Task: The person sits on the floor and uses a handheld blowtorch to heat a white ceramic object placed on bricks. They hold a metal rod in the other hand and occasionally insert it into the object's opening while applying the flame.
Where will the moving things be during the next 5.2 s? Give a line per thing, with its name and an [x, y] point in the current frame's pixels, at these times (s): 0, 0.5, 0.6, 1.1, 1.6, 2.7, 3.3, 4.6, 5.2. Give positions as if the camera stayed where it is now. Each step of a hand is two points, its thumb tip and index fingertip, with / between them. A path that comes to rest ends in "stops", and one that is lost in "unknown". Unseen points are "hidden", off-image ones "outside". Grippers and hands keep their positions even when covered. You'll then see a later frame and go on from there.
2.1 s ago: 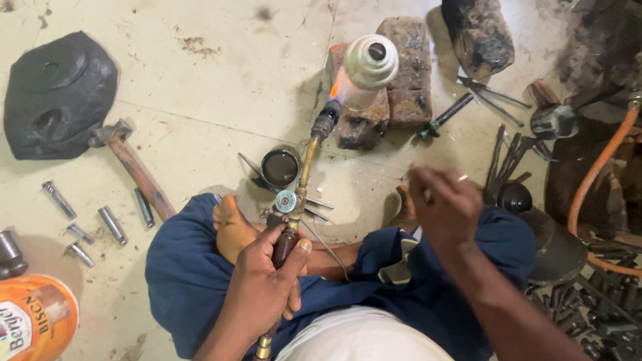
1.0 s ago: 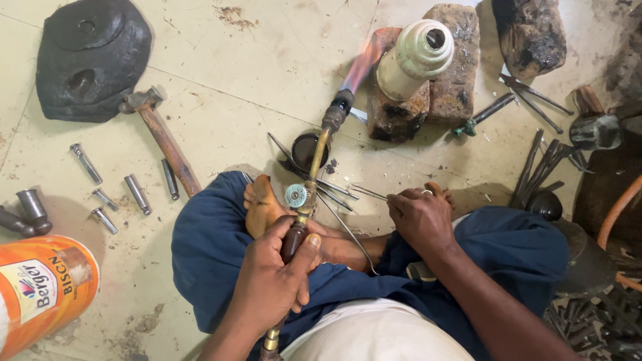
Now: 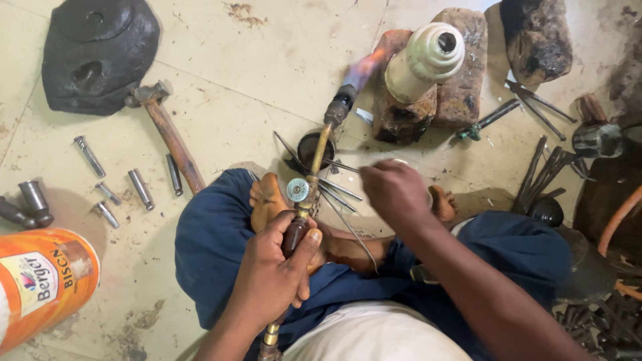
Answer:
brass blowtorch: [309, 193] [310, 188] [325, 187] [352, 184] stops
silver metal tweezers: [356, 170] [398, 148] [458, 131] [464, 107] [464, 109] [464, 110] [464, 111] [464, 113] hidden
left hand: [319, 235]/[317, 236] [321, 230]/[320, 233] [333, 229]/[331, 234] [358, 229]/[354, 231] stops
right hand: [365, 174]/[363, 176] [408, 162]/[406, 151] [458, 144]/[459, 136] [479, 129]/[484, 122] [478, 128]/[480, 122] [477, 129]/[481, 122] [477, 128]/[481, 120] [474, 129]/[480, 122] [492, 126]/[502, 119]

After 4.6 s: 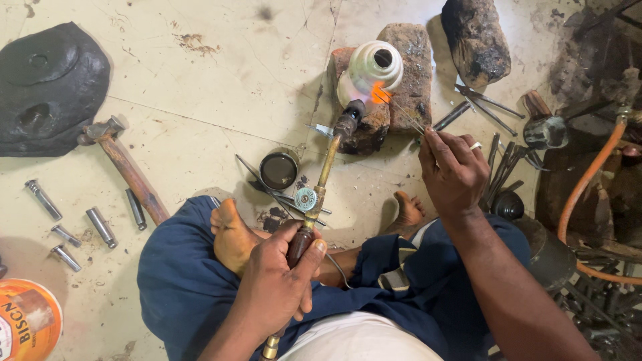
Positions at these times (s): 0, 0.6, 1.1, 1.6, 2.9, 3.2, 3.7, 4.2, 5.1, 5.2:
brass blowtorch: [316, 201] [315, 200] [323, 195] [332, 188] [344, 181] [339, 178] [335, 177] stops
long metal rod with looped end: [330, 258] [330, 258] [330, 258] [330, 258] [637, 93] [543, 12] outside outside [475, 7] [476, 6]
silver metal tweezers: [413, 122] hidden hidden [371, 176] [456, 199] stops
left hand: [325, 244]/[322, 250] [323, 245]/[321, 249] [333, 242]/[326, 243] [341, 242]/[327, 246] [350, 236]/[331, 253] [344, 237]/[324, 258] [342, 234]/[324, 254] stops
right hand: [425, 137]/[428, 130] [441, 133]/[448, 125] [424, 177]/[424, 166] [375, 185]/[374, 180] [572, 98]/[555, 76] [555, 13]/outside [486, 7]/[490, 3] [468, 5]/[471, 1] [458, 7]/outside unknown

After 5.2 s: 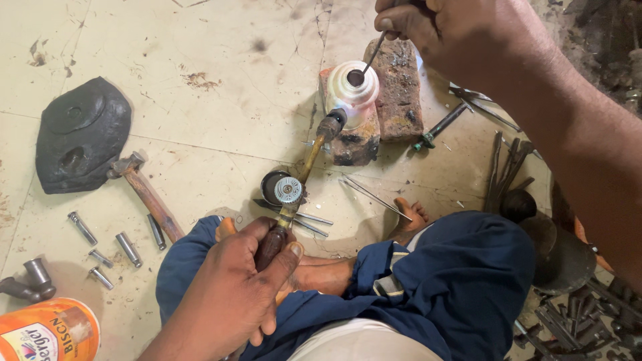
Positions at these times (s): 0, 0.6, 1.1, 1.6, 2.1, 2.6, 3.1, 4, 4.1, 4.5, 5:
brass blowtorch: [296, 194] [298, 197] [299, 214] [315, 211] [344, 229] [337, 224] [336, 227] [309, 229] [309, 229] [302, 225] [298, 227]
long metal rod with looped end: [392, 20] [394, 15] [381, 180] [374, 260] [391, 299] [391, 299] [391, 299] [376, 251] [376, 250] [468, 283] [538, 215]
left hand: [303, 246]/[290, 265] [305, 250]/[292, 269] [313, 263]/[301, 260] [330, 252]/[318, 246] [350, 273]/[339, 250] [344, 271]/[327, 247] [341, 270]/[330, 254] [320, 272]/[316, 263] [317, 273]/[315, 263] [314, 267]/[311, 257] [308, 269]/[306, 258]

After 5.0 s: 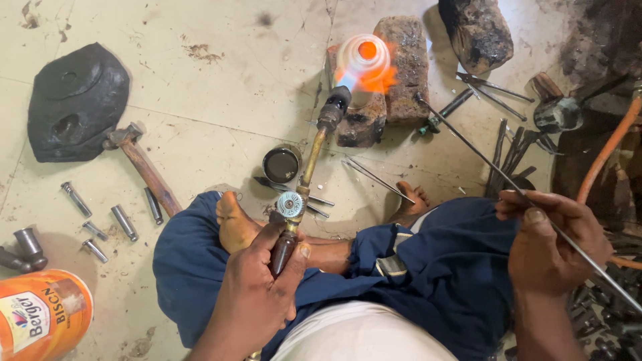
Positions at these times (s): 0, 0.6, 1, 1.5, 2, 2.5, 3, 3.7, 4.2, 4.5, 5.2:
brass blowtorch: [298, 205] [299, 217] [315, 217] [317, 224] stops
long metal rod with looped end: [530, 204] [529, 195] [517, 177] [486, 158] [474, 154] stops
left hand: [308, 247]/[304, 237] [304, 261]/[301, 248] [315, 252]/[307, 241] [316, 257]/[305, 241] [316, 258]/[306, 242] [315, 261]/[305, 242] [315, 260]/[305, 243] [312, 259]/[304, 248] stops
right hand: [537, 205]/[533, 199] [517, 184]/[515, 174] [505, 166]/[501, 161] [482, 157]/[484, 148] [471, 149]/[473, 142] [469, 152]/[472, 144] stops

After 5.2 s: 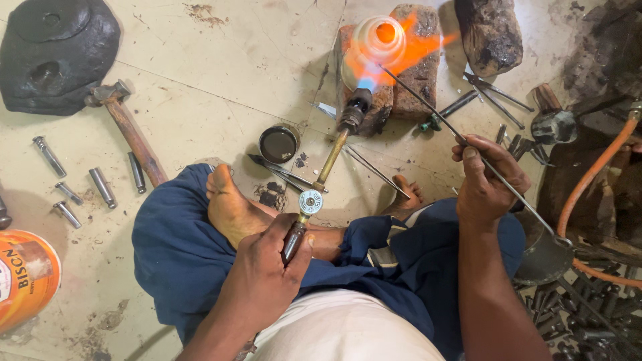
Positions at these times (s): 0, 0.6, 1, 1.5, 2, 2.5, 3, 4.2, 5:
brass blowtorch: [311, 202] [313, 197] [311, 197] [305, 195] [178, 146] [231, 165] [320, 201] [311, 187] [309, 189]
long metal rod with looped end: [473, 148] [474, 148] [474, 148] [475, 148] [514, 143] [502, 141] [488, 138] stops
left hand: [309, 240]/[298, 232] [309, 239]/[298, 230] [307, 238]/[297, 233] [303, 234]/[296, 226] [210, 197]/[210, 193] [251, 213]/[251, 206] [315, 243]/[306, 237] [311, 237]/[310, 229] [310, 239]/[310, 228]
right hand: [472, 149]/[473, 138] [474, 149]/[477, 139] [473, 149]/[476, 139] [476, 148]/[478, 138] [518, 144]/[518, 137] [504, 139]/[507, 133] [487, 137]/[490, 130] [483, 137]/[487, 131] [483, 139]/[485, 130]

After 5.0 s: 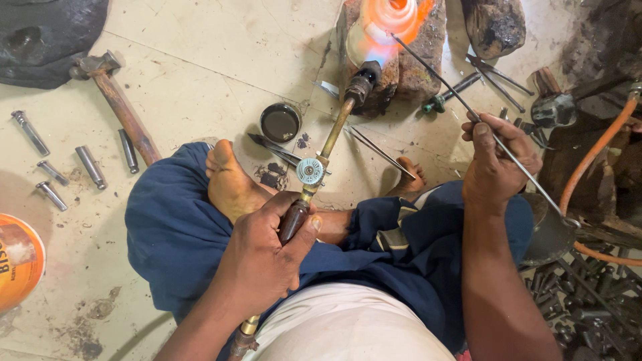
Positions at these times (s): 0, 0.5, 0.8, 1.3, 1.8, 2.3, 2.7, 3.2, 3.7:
brass blowtorch: [315, 171] [311, 171] [304, 168] [311, 169] [312, 169] [310, 165] [319, 168] [313, 168] [297, 158]
left hand: [317, 221]/[315, 213] [316, 220]/[312, 210] [311, 217]/[307, 211] [316, 218]/[312, 213] [318, 217]/[313, 211] [318, 214]/[313, 209] [320, 219]/[320, 212] [316, 216]/[313, 212] [306, 207]/[300, 207]

